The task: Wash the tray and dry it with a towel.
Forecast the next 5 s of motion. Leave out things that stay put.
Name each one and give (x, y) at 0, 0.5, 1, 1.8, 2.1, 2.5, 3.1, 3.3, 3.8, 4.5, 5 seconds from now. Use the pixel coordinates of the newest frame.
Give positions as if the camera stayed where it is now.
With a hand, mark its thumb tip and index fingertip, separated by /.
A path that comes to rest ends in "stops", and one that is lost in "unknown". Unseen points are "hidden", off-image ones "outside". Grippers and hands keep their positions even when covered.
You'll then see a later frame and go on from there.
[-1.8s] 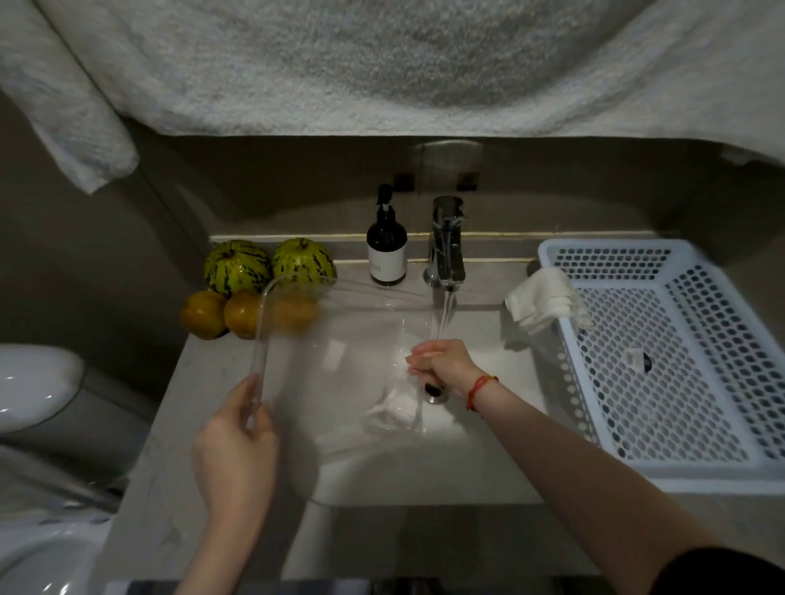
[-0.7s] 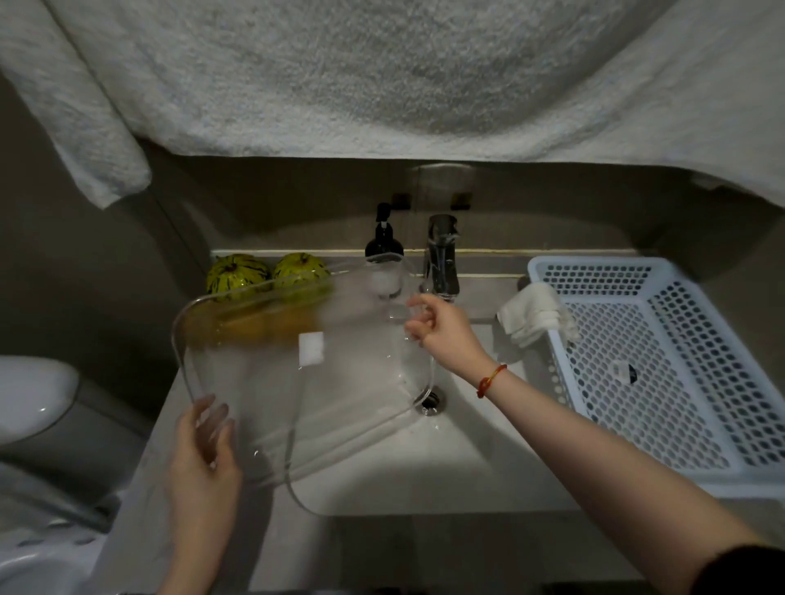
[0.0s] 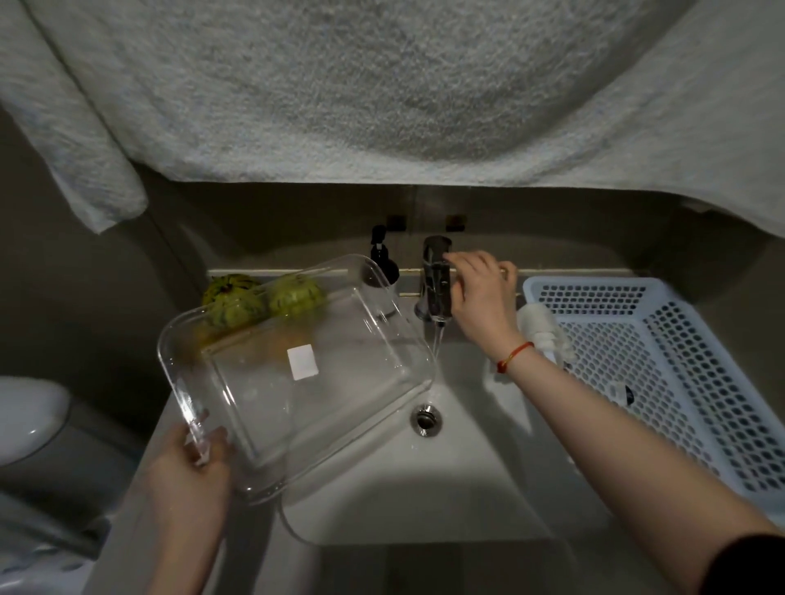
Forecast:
clear plastic tray: (298, 372) (322, 369) (336, 351) (320, 344) (316, 339) (335, 334) (365, 354) (375, 354) (367, 355) (341, 332) (310, 313)
small white towel: (545, 331) (545, 331) (515, 338) (527, 315) (584, 283) (579, 252) (346, 359) (373, 347) (296, 383) (380, 383) (275, 424)
left hand: (221, 429)/(212, 407) (246, 428)/(237, 399) (261, 414)/(251, 386) (247, 414)/(232, 383) (239, 407)/(224, 378) (244, 398)/(230, 368) (278, 400)/(267, 383) (291, 403)/(280, 373) (267, 406)/(250, 356) (230, 382)/(218, 341) (199, 354)/(190, 312)
right hand: (459, 279)/(447, 255) (465, 309)/(449, 259) (520, 333)/(522, 310) (543, 291)/(538, 312) (613, 244)/(589, 248) (622, 204)/(585, 199) (352, 322)/(362, 303) (319, 328)/(391, 296) (320, 401)/(260, 372) (383, 382)/(388, 326) (284, 440)/(247, 379)

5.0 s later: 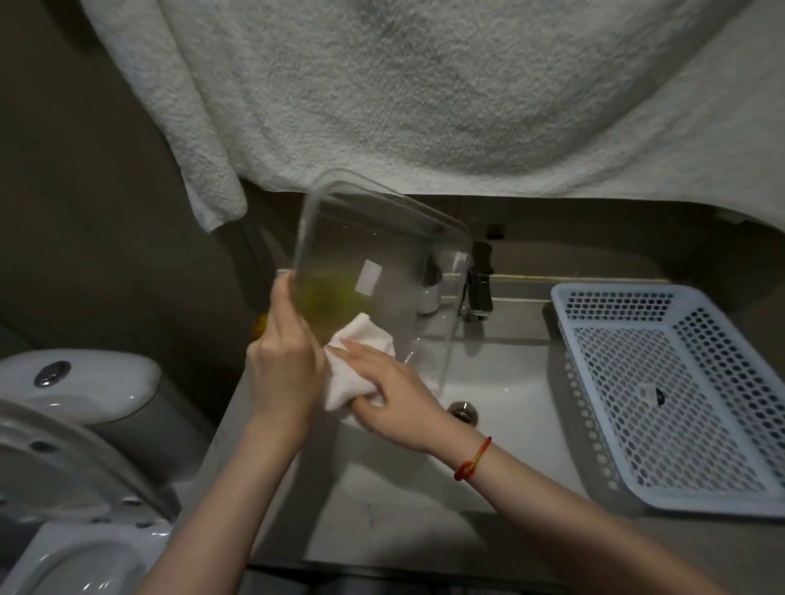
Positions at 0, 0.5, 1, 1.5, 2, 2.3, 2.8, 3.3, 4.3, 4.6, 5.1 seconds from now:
clear plastic tray: (378, 288) (346, 281) (357, 279) (393, 274) (383, 260) (392, 310) (390, 289) (329, 277) (315, 282) (316, 275) (336, 303)
small white towel: (356, 359) (431, 327) (419, 329) (403, 342) (402, 236) (494, 180) (308, 265) (414, 228) (428, 207) (355, 293) (445, 220)
left hand: (297, 312)/(291, 282) (255, 322)/(241, 289) (260, 328)/(246, 298) (296, 325)/(282, 301) (307, 266)/(315, 297) (306, 262)/(317, 295) (275, 261)/(292, 266) (214, 247)/(227, 261) (207, 315)/(203, 304) (212, 323)/(206, 313) (212, 313)/(210, 311)
right hand: (350, 392)/(323, 342) (452, 363)/(425, 338) (432, 338)/(411, 332) (431, 355)/(395, 347) (441, 246)/(396, 198) (500, 225)/(519, 146) (343, 333)/(278, 257) (420, 273)/(395, 211) (425, 249)/(413, 183) (368, 350)/(325, 279) (442, 237)/(419, 214)

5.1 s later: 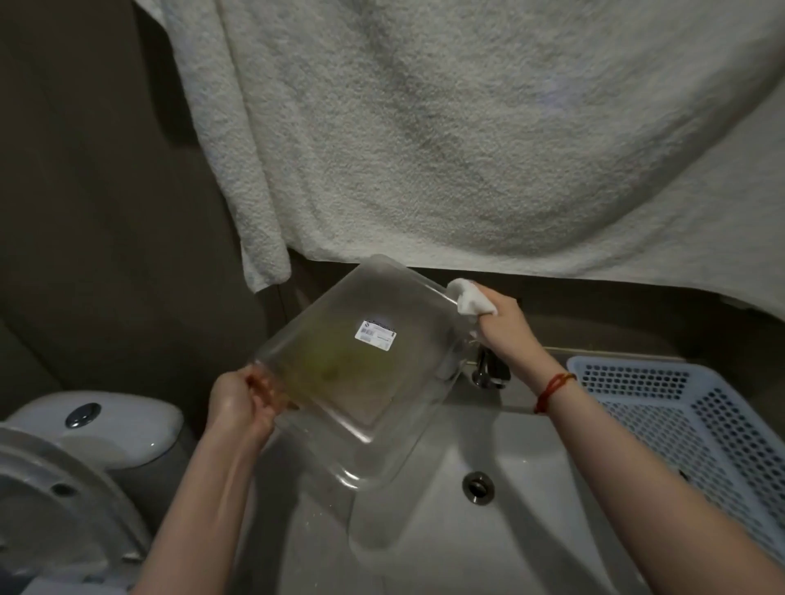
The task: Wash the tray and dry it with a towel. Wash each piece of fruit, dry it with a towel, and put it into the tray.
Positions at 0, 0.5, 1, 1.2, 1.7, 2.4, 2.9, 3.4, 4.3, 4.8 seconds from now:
clear plastic tray: (368, 366) (404, 327) (430, 332) (422, 329) (415, 325) (412, 333) (437, 337) (387, 350) (256, 514) (269, 507)
small white towel: (470, 297) (518, 300) (510, 324) (576, 338) (573, 372) (570, 400) (582, 401) stops
left hand: (256, 368)/(257, 367) (308, 269)/(314, 305) (429, 320)/(416, 334) (407, 311)/(398, 324) (401, 310)/(394, 326) (392, 320)/(387, 333) (436, 374)/(434, 371) (317, 435)/(341, 380) outside (224, 585)/(217, 590)
right hand: (466, 310)/(446, 289) (515, 315)/(503, 289) (519, 340)/(498, 307) (585, 337)/(580, 315) (559, 362)/(582, 376) (583, 387)/(593, 394) (531, 266)/(521, 308) (472, 312)/(472, 323) (331, 410)/(334, 404) (351, 412)/(346, 415)

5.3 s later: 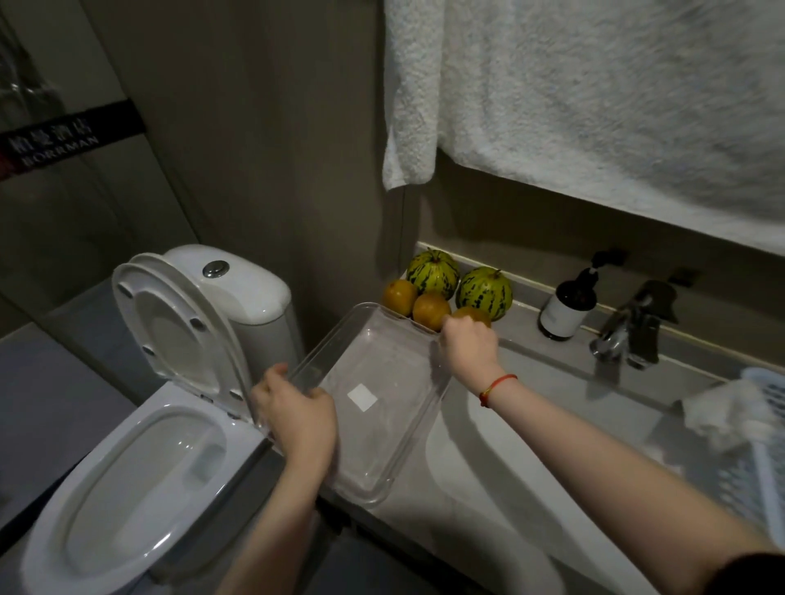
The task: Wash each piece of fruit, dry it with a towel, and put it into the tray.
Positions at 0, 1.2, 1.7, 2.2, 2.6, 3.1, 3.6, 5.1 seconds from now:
clear plastic tray: (363, 399) (372, 379) stops
round orange fruit: (472, 321) (484, 325) (559, 369) (580, 381) (581, 379) (585, 380) (611, 396) (608, 397)
left hand: (308, 394)/(284, 368) (473, 327)/(482, 299) (578, 381)/(558, 349) (603, 400)/(580, 360) (602, 396)/(581, 355) (605, 398)/(587, 355) (623, 405)/(625, 376) (606, 372)/(620, 376)
right hand: (452, 333)/(446, 330) (463, 336)/(489, 321) (535, 383)/(568, 356) (667, 339)/(650, 332) (666, 336)/(657, 323) (679, 346)/(665, 335) (627, 373)/(613, 385) (614, 373)/(609, 378)

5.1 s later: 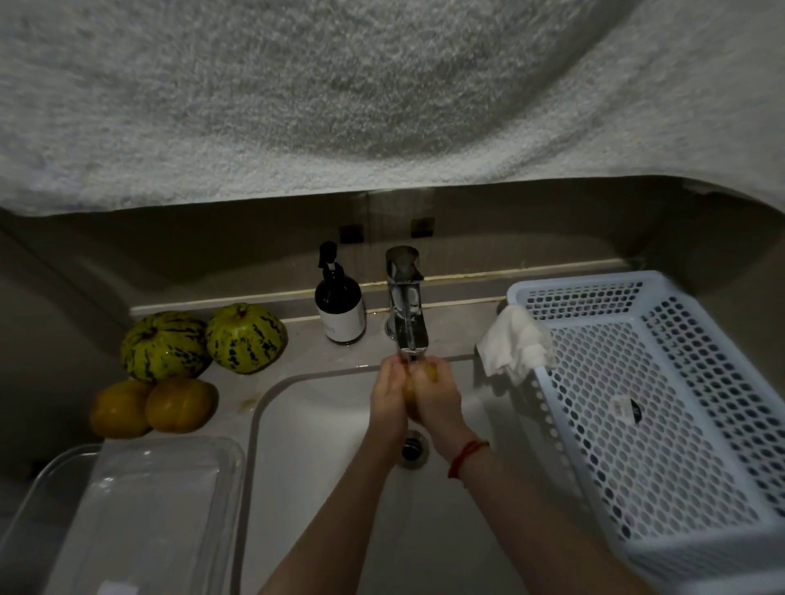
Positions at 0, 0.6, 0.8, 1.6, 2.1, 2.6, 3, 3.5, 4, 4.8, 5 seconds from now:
round orange fruit: (415, 386) (414, 389) (410, 394) (413, 391) (413, 389) (418, 385) (410, 387) (396, 400) (369, 408) (320, 292) (322, 292)
left hand: (400, 364)/(416, 357) (410, 364)/(417, 357) (414, 383)/(421, 366) (394, 368)/(413, 370) (401, 358)/(424, 367) (404, 359)/(418, 369) (395, 365)/(409, 370) (386, 370)/(389, 380) (355, 380)/(364, 377) (347, 294)/(303, 268) (349, 292)/(303, 267)
right hand: (409, 357)/(411, 360) (418, 358)/(415, 350) (411, 357)/(401, 380) (406, 364)/(402, 385) (414, 381)/(410, 357) (443, 283)/(426, 239) (439, 314)/(414, 281) (453, 341)/(450, 294) (376, 382)/(369, 382) (308, 246)/(326, 243) (309, 247)/(327, 250)

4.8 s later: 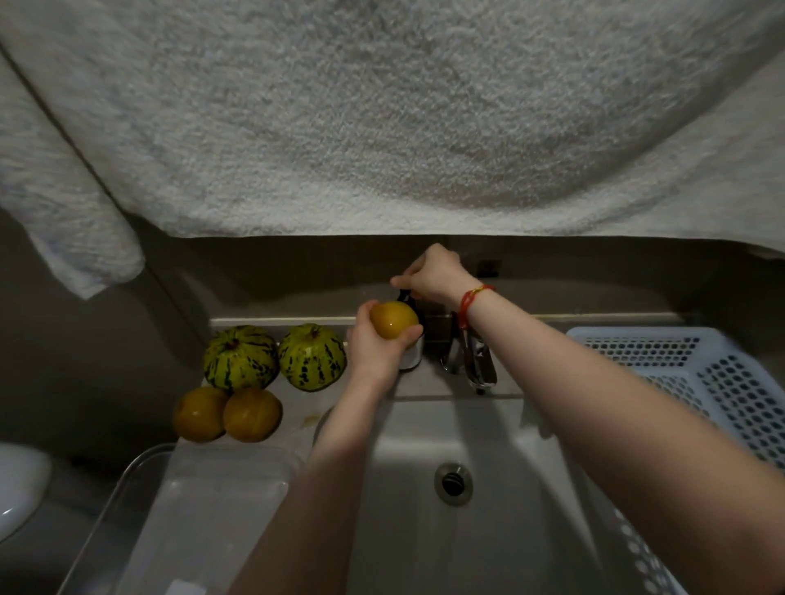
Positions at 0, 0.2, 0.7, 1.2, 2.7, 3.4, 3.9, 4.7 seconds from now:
round orange fruit: (394, 321) (395, 321) (395, 321) (364, 333) (460, 441) (467, 443) (475, 434) (491, 434)
left hand: (421, 325)/(378, 298) (422, 324)/(378, 296) (422, 322)/(381, 295) (392, 342)/(370, 301) (462, 387)/(481, 403) (455, 387)/(472, 403) (472, 390)/(491, 408) (478, 396)/(489, 402)
right hand: (389, 278)/(402, 277) (388, 279)/(401, 282) (386, 280)/(400, 283) (365, 320)/(354, 301) (447, 445)/(442, 404) (474, 421)/(456, 392) (465, 444)/(466, 393) (488, 430)/(489, 389)

